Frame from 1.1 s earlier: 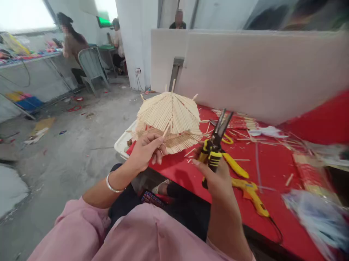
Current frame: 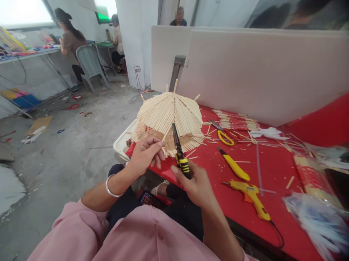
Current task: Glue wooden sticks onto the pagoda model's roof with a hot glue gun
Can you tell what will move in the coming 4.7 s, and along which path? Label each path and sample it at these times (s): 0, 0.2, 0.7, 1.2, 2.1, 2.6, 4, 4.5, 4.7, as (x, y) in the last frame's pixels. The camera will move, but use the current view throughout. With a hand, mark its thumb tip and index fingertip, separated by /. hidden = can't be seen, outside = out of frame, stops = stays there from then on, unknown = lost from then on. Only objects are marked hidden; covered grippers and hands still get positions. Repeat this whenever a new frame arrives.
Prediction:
left hand: (167, 143)/(161, 147) (167, 143)/(161, 147) (167, 142)/(163, 143) (168, 137)/(168, 143) stops

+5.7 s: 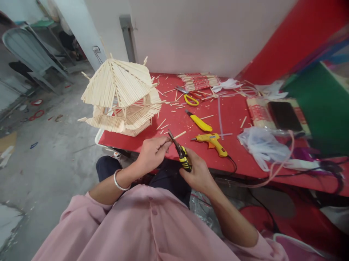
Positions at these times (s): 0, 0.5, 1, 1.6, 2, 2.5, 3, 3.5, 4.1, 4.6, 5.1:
black and yellow snips: (181, 152) (180, 153) (178, 152) (176, 156) (175, 158) (175, 148) (172, 149) (174, 115) (166, 120) stops
yellow hot glue gun: (213, 141) (213, 141) (213, 141) (213, 141) (213, 141) (213, 141) (213, 141) (213, 141) (208, 139) (210, 141) (186, 98)
thin wooden stick: (176, 138) (175, 139) (175, 139) (168, 138) (166, 140) (165, 135) (164, 132) (163, 133) (160, 131) (150, 134) (117, 109)
left hand: (172, 142)/(169, 151) (175, 142)/(172, 149) (168, 143)/(172, 147) (164, 140)/(164, 148) (164, 140)/(167, 144) (169, 132)/(170, 122) (171, 138)/(170, 136) (164, 135)/(162, 134) (162, 133)/(161, 133) (147, 136)/(150, 139) (119, 113)/(119, 116)

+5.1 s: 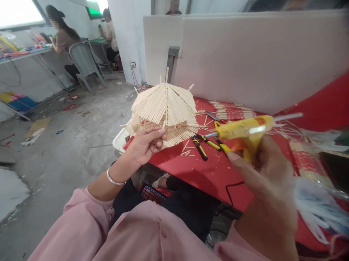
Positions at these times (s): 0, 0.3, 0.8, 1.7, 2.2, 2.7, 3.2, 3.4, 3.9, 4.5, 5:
yellow hot glue gun: (245, 133) (203, 100) (186, 92) (188, 90) (187, 93) (183, 96) (180, 100) (181, 101) (188, 94) (191, 94) (191, 95)
left hand: (166, 129)/(163, 132) (166, 127)/(159, 130) (165, 127)/(159, 131) (166, 124)/(163, 131) (166, 123)/(163, 131) (165, 126)/(165, 130) (160, 130)/(164, 130) (159, 130)/(165, 130) (160, 127)/(164, 129) stops
right hand: (226, 150)/(240, 147) (201, 117)/(218, 106) (203, 112)/(210, 98) (205, 110)/(210, 99) (205, 114)/(208, 101) (203, 119)/(205, 104) (201, 122)/(201, 110) (202, 122)/(203, 111) (208, 114)/(211, 102) (207, 116)/(213, 104) (206, 116)/(213, 104)

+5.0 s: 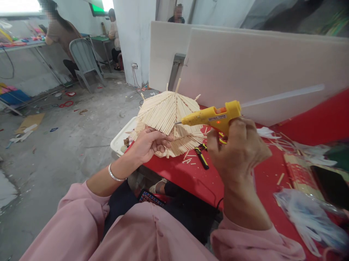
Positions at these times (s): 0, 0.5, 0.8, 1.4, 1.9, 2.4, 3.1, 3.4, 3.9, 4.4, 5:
yellow hot glue gun: (216, 118) (216, 118) (215, 118) (233, 122) (249, 160) (235, 187) (251, 177) (238, 149) (231, 159) (234, 186) (234, 185)
short wooden stick piece: hidden hidden hidden hidden hidden (193, 163) (208, 178) (187, 152) (191, 176) (185, 168) hidden
left hand: (166, 137)/(171, 139) (166, 138)/(171, 140) (166, 138)/(171, 140) (161, 142)/(164, 139) (191, 185)/(189, 182) (191, 165)/(192, 166) (215, 180)/(205, 177) (190, 155)/(186, 158) (195, 181)/(187, 180) (184, 169)/(183, 172) (193, 157)/(191, 159)
right hand: (215, 130)/(222, 118) (215, 130)/(221, 119) (213, 132)/(220, 119) (221, 133)/(236, 127) (242, 173)/(263, 182) (238, 198)/(244, 201) (250, 188)/(254, 186) (233, 164)/(246, 162) (228, 173)/(236, 166) (234, 194)/(240, 196) (237, 181)/(239, 176)

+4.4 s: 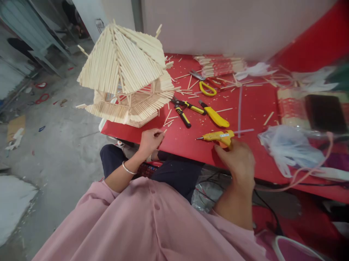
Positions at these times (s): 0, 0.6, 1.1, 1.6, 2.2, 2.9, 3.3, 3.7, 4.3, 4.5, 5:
yellow and red handled scissors: (206, 85) (206, 85) (206, 85) (206, 85) (213, 80) (248, 73) (211, 163) outside outside outside (184, 244)
short wooden stick piece: (164, 132) hidden hidden hidden hidden hidden (178, 128) (162, 146) (160, 151) (160, 153) (160, 154)
left hand: (163, 133)/(163, 137) (173, 119)/(172, 122) (170, 116)/(172, 118) (168, 120)/(171, 121) (173, 133)/(168, 133) (170, 122)/(170, 124) (180, 130)/(179, 128) (164, 149)/(167, 155) (158, 156)/(164, 163) (160, 158)/(163, 166) (159, 160)/(162, 167)
right hand: (216, 145)/(222, 146) (215, 131)/(219, 126) (213, 118)/(213, 118) (198, 99)/(200, 94) (205, 86)/(217, 88) (220, 95)/(228, 84) (187, 156)/(192, 143) (174, 171)/(180, 152) (170, 176)/(177, 154) (172, 176)/(177, 155) (172, 180)/(177, 159)

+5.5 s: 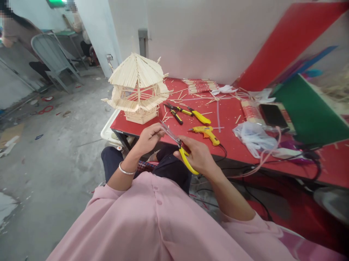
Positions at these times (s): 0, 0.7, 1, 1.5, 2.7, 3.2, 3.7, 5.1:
yellow hot glue gun: (207, 133) (207, 133) (207, 133) (207, 133) (211, 137) (209, 130) (208, 89) (171, 76)
yellow and red handled scissors: (182, 147) (182, 147) (179, 143) (171, 142) (171, 123) stops
short wooden stick piece: (164, 128) (166, 130) (159, 125) (160, 127) (155, 120) (136, 94) (138, 93) (138, 89)
left hand: (167, 131)/(163, 138) (167, 129)/(165, 133) (160, 120)/(154, 124) (163, 124)/(159, 126) (160, 121)/(158, 119) (138, 100)/(136, 99) (139, 97)/(136, 95) (138, 93)/(137, 92)
right hand: (173, 150)/(175, 139) (174, 146)/(176, 139) (170, 145)/(175, 135) (163, 144)/(169, 134) (194, 127)/(197, 125) (210, 135)/(211, 134) (189, 100)/(201, 99) (161, 83)/(173, 72)

